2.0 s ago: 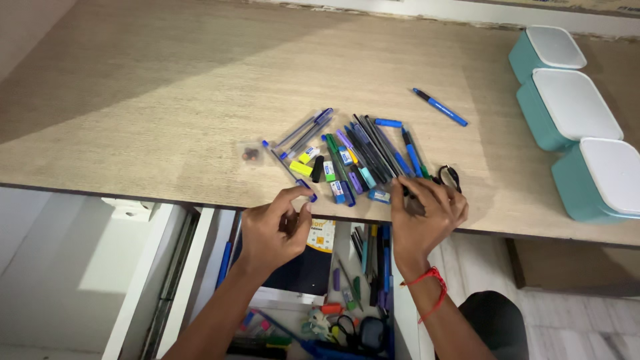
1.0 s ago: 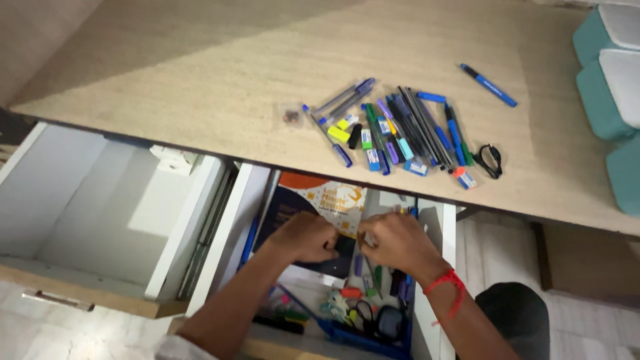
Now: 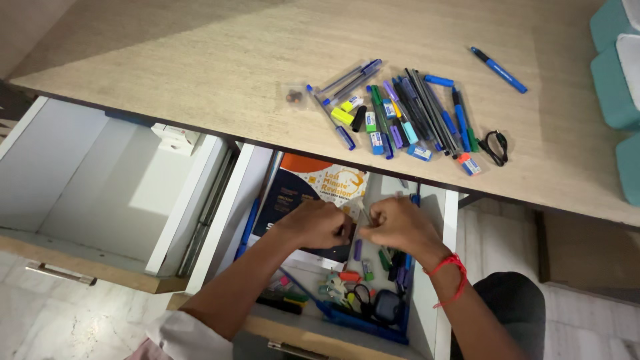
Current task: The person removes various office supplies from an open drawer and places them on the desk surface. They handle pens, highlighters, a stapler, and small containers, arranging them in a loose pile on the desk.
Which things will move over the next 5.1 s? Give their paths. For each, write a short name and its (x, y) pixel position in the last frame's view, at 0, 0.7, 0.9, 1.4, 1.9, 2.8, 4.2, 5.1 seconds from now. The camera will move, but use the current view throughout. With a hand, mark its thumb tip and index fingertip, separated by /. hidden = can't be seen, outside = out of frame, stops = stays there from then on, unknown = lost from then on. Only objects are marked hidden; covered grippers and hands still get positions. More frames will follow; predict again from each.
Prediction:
yellow striped pen: (366, 214) (392, 179) (382, 175) (395, 138) (399, 116) (380, 119) stops
left hand: (344, 243)/(341, 238) (361, 193)/(362, 182) (356, 182)/(357, 168) (326, 147)/(316, 130) (376, 238)/(361, 228) (369, 222)/(355, 217) (335, 201)/(321, 201) (336, 203)/(322, 204)
right hand: (365, 233)/(382, 234) (395, 186)/(399, 175) (401, 180)/(406, 169) (411, 166)/(417, 159) (407, 146)/(415, 138) (401, 140)/(408, 150) (381, 243)/(373, 243) (373, 245)/(371, 243)

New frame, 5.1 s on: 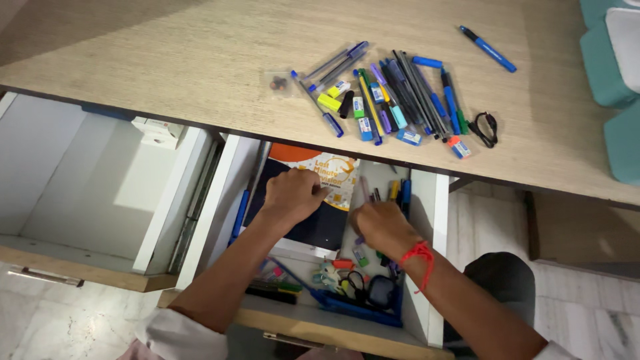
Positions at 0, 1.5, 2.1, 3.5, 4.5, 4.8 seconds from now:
purple pen cap: (359, 240) hidden (395, 108) (381, 109) stops
pink and teal pen: (364, 190) (364, 190) (364, 190) (363, 183) (355, 197) (341, 186)
left hand: (328, 192)/(314, 194) (353, 201)/(354, 190) (344, 207)/(344, 197) (331, 219)/(319, 215) (335, 216)/(323, 210) (342, 204)/(338, 188)
right hand: (367, 234)/(364, 231) (394, 147)/(400, 138) (394, 126)/(402, 118) (369, 210)/(365, 195) (352, 209)/(355, 193) (345, 197)/(346, 187)

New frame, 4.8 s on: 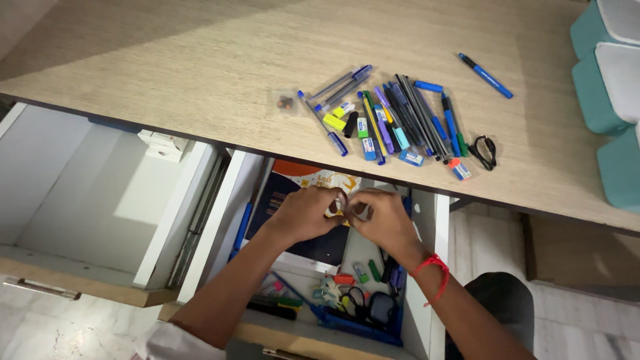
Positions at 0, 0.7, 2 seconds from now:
pink and teal pen: (345, 204) (359, 187) (448, 122)
left hand: (344, 221)/(339, 205) (360, 194)/(359, 181) (371, 225)/(360, 221)
right hand: (346, 213)/(348, 204) (381, 186)/(391, 165) (450, 156)/(460, 151)

